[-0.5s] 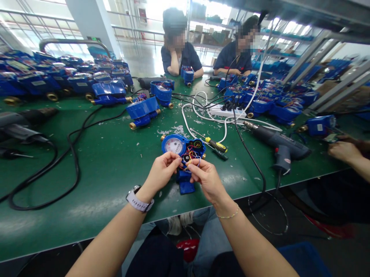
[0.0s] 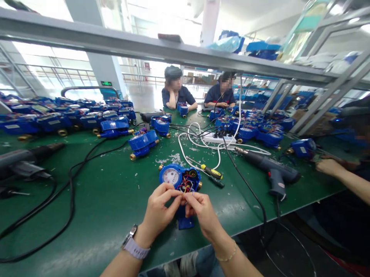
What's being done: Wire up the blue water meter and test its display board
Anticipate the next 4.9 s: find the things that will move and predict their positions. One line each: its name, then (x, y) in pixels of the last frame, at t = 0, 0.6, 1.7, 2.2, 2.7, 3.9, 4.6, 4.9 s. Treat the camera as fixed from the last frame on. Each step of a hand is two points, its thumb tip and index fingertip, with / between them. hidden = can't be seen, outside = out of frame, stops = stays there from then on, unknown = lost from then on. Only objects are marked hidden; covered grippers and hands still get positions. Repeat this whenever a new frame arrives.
left hand: (180, 195)/(182, 195) (180, 199)/(182, 201) (186, 203)/(187, 206) (184, 197)/(186, 197) (183, 195)/(184, 194) (181, 191)/(180, 191) (182, 191)/(179, 194) (182, 191)/(180, 194)
right hand: (183, 192)/(180, 203) (182, 192)/(184, 202) (186, 203)/(183, 204) (183, 201)/(182, 207) (185, 198)/(184, 203) (187, 198)/(183, 198) (182, 197)/(181, 204) (184, 197)/(184, 205)

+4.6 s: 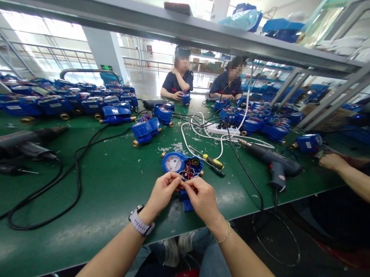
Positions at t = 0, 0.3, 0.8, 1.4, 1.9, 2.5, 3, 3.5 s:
left hand: (185, 177)/(182, 180) (185, 177)/(182, 181) (184, 177)/(183, 180) (186, 179)/(185, 182) (186, 180)/(184, 185) (189, 188)/(189, 190) (186, 190)/(189, 191) (187, 187)/(191, 185)
right hand: (185, 183)/(184, 189) (187, 183)/(186, 191) (192, 183)/(188, 187) (190, 182)/(187, 188) (185, 185)/(185, 188) (204, 196)/(199, 196) (285, 191)/(284, 188) (274, 168)/(282, 173)

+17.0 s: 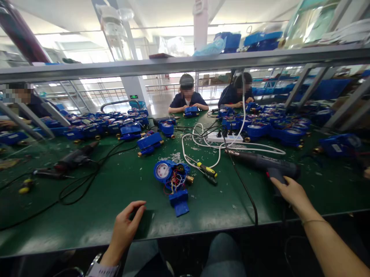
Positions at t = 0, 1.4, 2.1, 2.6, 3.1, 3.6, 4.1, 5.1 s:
dark gray heat gun: (271, 167) (220, 167) stops
left hand: (145, 207)/(145, 204) (171, 194)/(173, 195) (167, 192)/(169, 193) (167, 189)/(168, 191) (165, 186)/(167, 189) (168, 187)/(170, 191) (167, 187)/(169, 191) (167, 187)/(167, 191)
right hand: (270, 177)/(276, 178) (173, 194)/(174, 197) (182, 194)/(180, 199) (183, 178)/(187, 191) (167, 187)/(159, 182) (167, 185)/(167, 188) (167, 174)/(172, 184) (168, 186)/(166, 187)

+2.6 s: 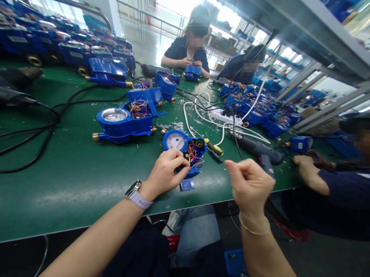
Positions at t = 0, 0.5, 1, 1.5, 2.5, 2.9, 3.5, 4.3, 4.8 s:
right hand: (227, 159)/(227, 174) (191, 164)/(181, 158) (192, 162)/(191, 165) (196, 151)/(196, 161) (191, 163)/(187, 163) (191, 161)/(188, 164) (194, 161)/(191, 162) (189, 162)/(190, 163) (192, 161)/(190, 158)

